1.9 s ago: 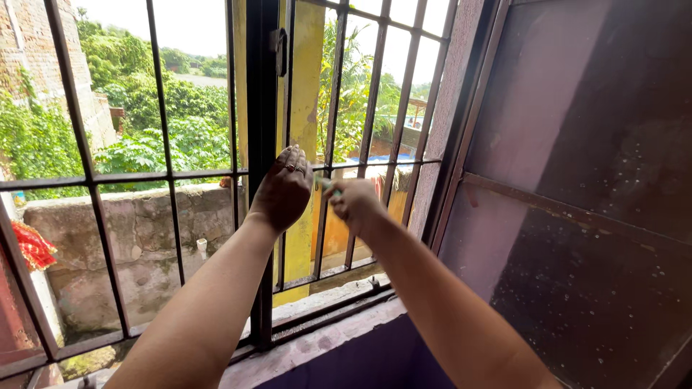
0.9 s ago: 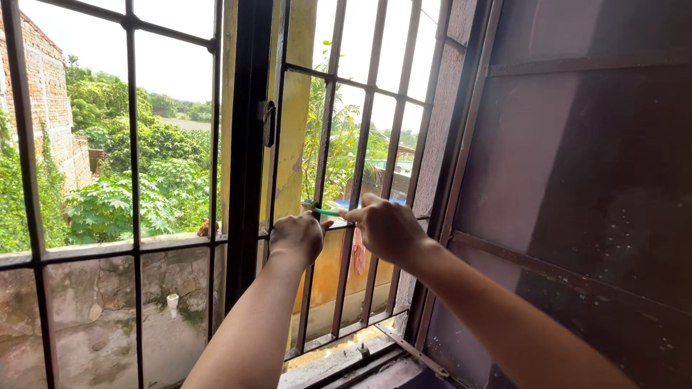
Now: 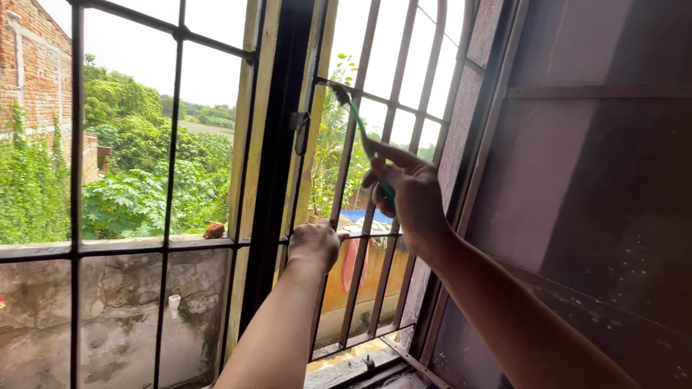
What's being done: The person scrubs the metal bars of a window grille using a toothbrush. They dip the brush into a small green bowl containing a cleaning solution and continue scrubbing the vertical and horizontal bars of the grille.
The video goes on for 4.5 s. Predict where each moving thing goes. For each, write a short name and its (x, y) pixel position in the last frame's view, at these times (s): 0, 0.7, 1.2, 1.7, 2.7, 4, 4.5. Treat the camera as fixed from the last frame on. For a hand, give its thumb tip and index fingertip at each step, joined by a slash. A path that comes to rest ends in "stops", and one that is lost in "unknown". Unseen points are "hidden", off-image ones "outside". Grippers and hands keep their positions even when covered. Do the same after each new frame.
green toothbrush: (364, 140) (341, 155) (321, 132) (323, 106) (349, 22) outside outside
left hand: (348, 232)/(323, 235) (326, 230)/(322, 241) (313, 243)/(295, 231) (325, 233)/(290, 220) (326, 203)/(318, 164) (318, 194)/(299, 179) outside
right hand: (378, 163)/(367, 144) (350, 175)/(342, 165) (328, 160)/(323, 135) (334, 115)/(329, 104) (357, 40)/(353, 30) outside outside

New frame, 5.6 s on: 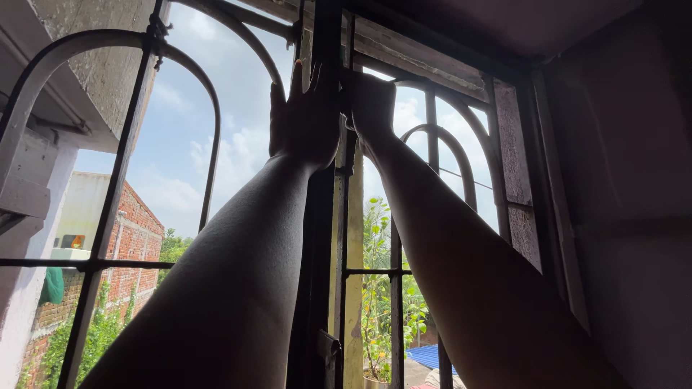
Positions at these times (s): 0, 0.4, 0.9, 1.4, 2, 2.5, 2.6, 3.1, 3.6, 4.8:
green toothbrush: hidden hidden (323, 251) outside outside outside outside outside outside hidden
left hand: (326, 106)/(330, 60) (336, 128)/(329, 107) (322, 155)/(305, 113) (331, 189)/(306, 144) outside/(331, 358) outside outside outside outside unknown
right hand: (340, 75)/(337, 88) (338, 119)/(331, 126) (325, 262)/(319, 268) outside outside outside outside outside outside unknown

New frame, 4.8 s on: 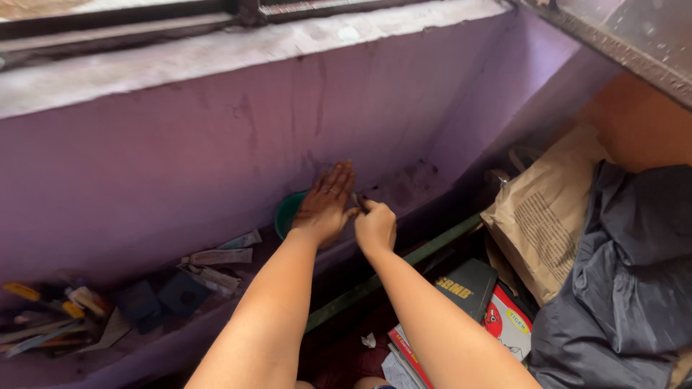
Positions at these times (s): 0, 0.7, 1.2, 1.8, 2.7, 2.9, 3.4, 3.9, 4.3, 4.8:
left hand: (357, 209)/(351, 173) (348, 227)/(337, 193) (297, 192)/(286, 189) (296, 177)/(292, 179) (289, 172)/(286, 175) stops
right hand: (360, 211)/(359, 199) (362, 214)/(361, 199) (337, 189)/(338, 191) (308, 186)/(312, 190) (314, 189)/(315, 193) (319, 180)/(319, 185) (318, 186)/(322, 190) (325, 199)/(324, 198) (319, 182)/(321, 186) (321, 187)/(322, 189)

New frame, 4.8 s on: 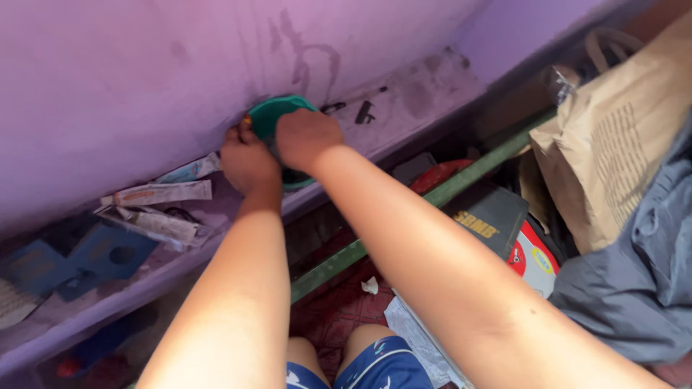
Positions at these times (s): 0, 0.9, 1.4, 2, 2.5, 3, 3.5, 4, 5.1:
right hand: (290, 138)/(292, 139) (289, 135)/(292, 140) (285, 152)/(287, 153) (283, 165)/(287, 160) (292, 134)/(296, 136) (295, 155)/(295, 150) (289, 131)/(292, 132) (297, 143)/(299, 141) (298, 135)/(297, 132)

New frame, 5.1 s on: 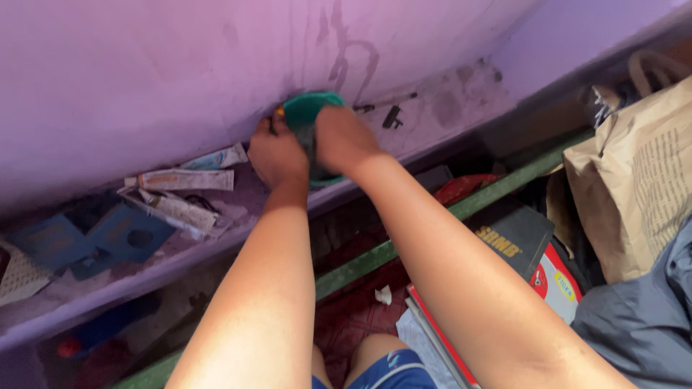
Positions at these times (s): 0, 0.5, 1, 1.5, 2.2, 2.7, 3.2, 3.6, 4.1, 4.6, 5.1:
right hand: (331, 141)/(330, 138) (350, 136)/(350, 132) (327, 148)/(326, 143) (340, 133)/(341, 128) (328, 148)/(330, 142) (349, 127)/(348, 127) (340, 153)/(341, 143) (347, 137)/(348, 133) (334, 157)/(335, 152) (347, 127)/(347, 125) (347, 157)/(345, 150)

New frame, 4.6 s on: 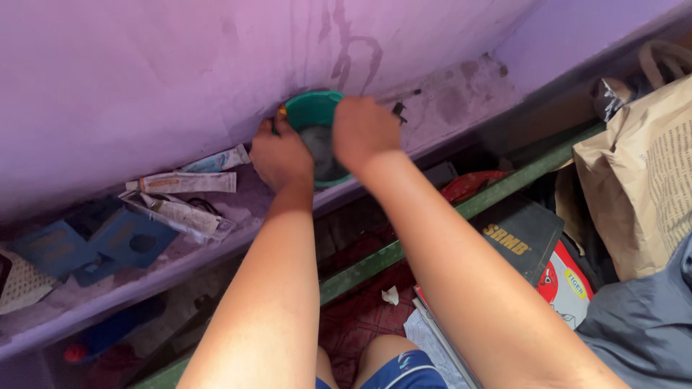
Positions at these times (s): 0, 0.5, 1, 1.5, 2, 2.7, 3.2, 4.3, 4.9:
left hand: (279, 111)/(276, 119) (274, 114)/(272, 122) (275, 116)/(271, 121) (271, 115)/(266, 120) (274, 120)/(271, 125) (274, 119)/(267, 123) (268, 114)/(261, 121) unknown
right hand: (348, 126)/(347, 124) (348, 156)/(346, 149) (323, 155)/(321, 149) (348, 146)/(348, 138) (336, 133)/(331, 127) (315, 167)/(322, 154) (335, 156)/(343, 153) unknown

